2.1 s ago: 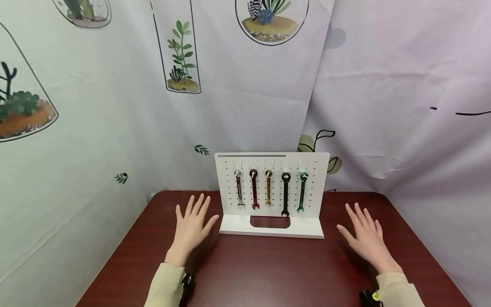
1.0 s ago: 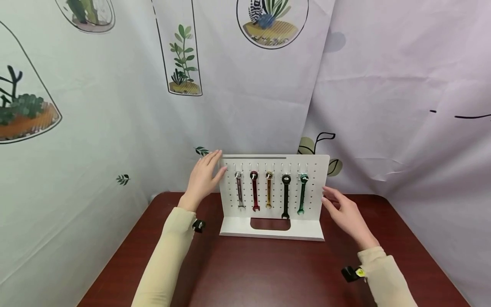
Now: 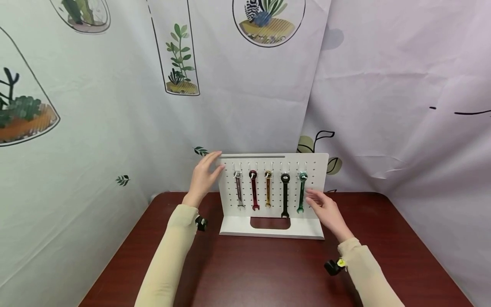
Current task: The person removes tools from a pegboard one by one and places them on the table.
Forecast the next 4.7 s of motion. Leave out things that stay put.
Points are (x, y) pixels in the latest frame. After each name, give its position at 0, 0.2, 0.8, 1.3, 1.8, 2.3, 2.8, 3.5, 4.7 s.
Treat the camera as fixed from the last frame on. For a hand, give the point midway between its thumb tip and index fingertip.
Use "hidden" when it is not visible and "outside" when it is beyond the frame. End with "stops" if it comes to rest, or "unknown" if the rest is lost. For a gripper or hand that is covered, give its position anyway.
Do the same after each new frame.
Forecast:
green wrench: (302, 193) (302, 193) (301, 194) (304, 196) (307, 199) (318, 199) (335, 206) (342, 223) (338, 251)
right hand: (304, 196) (303, 197) (299, 194) (301, 196) (305, 198) (316, 199) (333, 206) (341, 222) (335, 250)

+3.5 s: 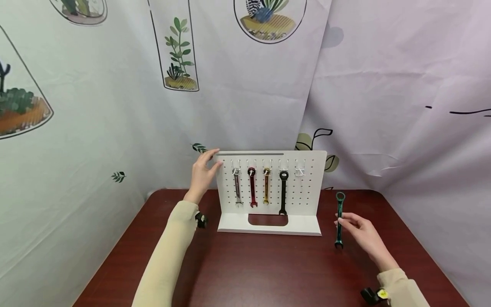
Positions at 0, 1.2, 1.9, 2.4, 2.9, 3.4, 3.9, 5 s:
green wrench: (340, 220) (335, 247) (334, 250) stops
right hand: (338, 219) (332, 246) (331, 250) (332, 250) (330, 250) (331, 250) (328, 242) (310, 210)

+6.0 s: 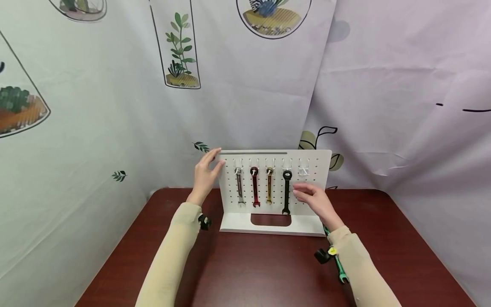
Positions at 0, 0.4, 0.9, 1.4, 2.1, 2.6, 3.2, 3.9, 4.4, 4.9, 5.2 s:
black wrench: (287, 193) (287, 193) (287, 193) (286, 194) (288, 197) (288, 197) (288, 197) (305, 203) (330, 209) (352, 219) (354, 229)
right hand: (291, 190) (287, 188) (287, 186) (286, 189) (286, 189) (287, 188) (287, 189) (305, 193) (330, 198) (352, 206) (353, 214)

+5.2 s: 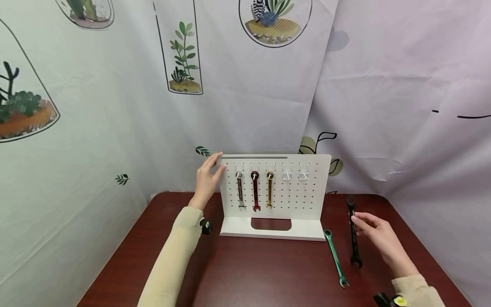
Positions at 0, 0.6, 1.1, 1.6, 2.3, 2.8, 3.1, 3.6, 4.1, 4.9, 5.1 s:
black wrench: (354, 233) (352, 244) (352, 250) (350, 252) stops
right hand: (353, 218) (350, 231) (349, 236) (346, 238) (344, 242) (345, 243) (345, 244) (345, 245) (343, 239) (316, 215) (307, 211)

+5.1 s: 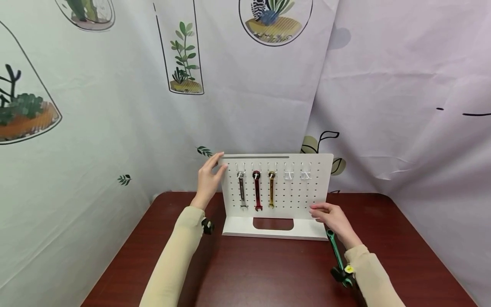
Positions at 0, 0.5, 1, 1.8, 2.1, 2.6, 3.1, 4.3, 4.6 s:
right hand: (309, 211) (290, 202) (277, 198) (269, 189) (268, 189) (267, 190) (267, 188) (266, 192) (266, 193)

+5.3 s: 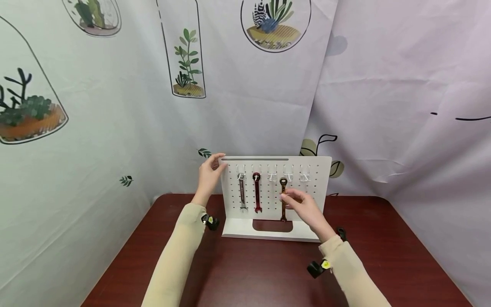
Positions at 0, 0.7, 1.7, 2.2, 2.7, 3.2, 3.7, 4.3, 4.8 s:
gold wrench: (284, 200) (305, 202) (339, 207) (355, 219) (362, 230) (366, 238) (370, 245) (369, 251) (366, 253)
right hand: (279, 197) (302, 198) (338, 203) (352, 213) (359, 226) (363, 232) (368, 237) (365, 242) (361, 245)

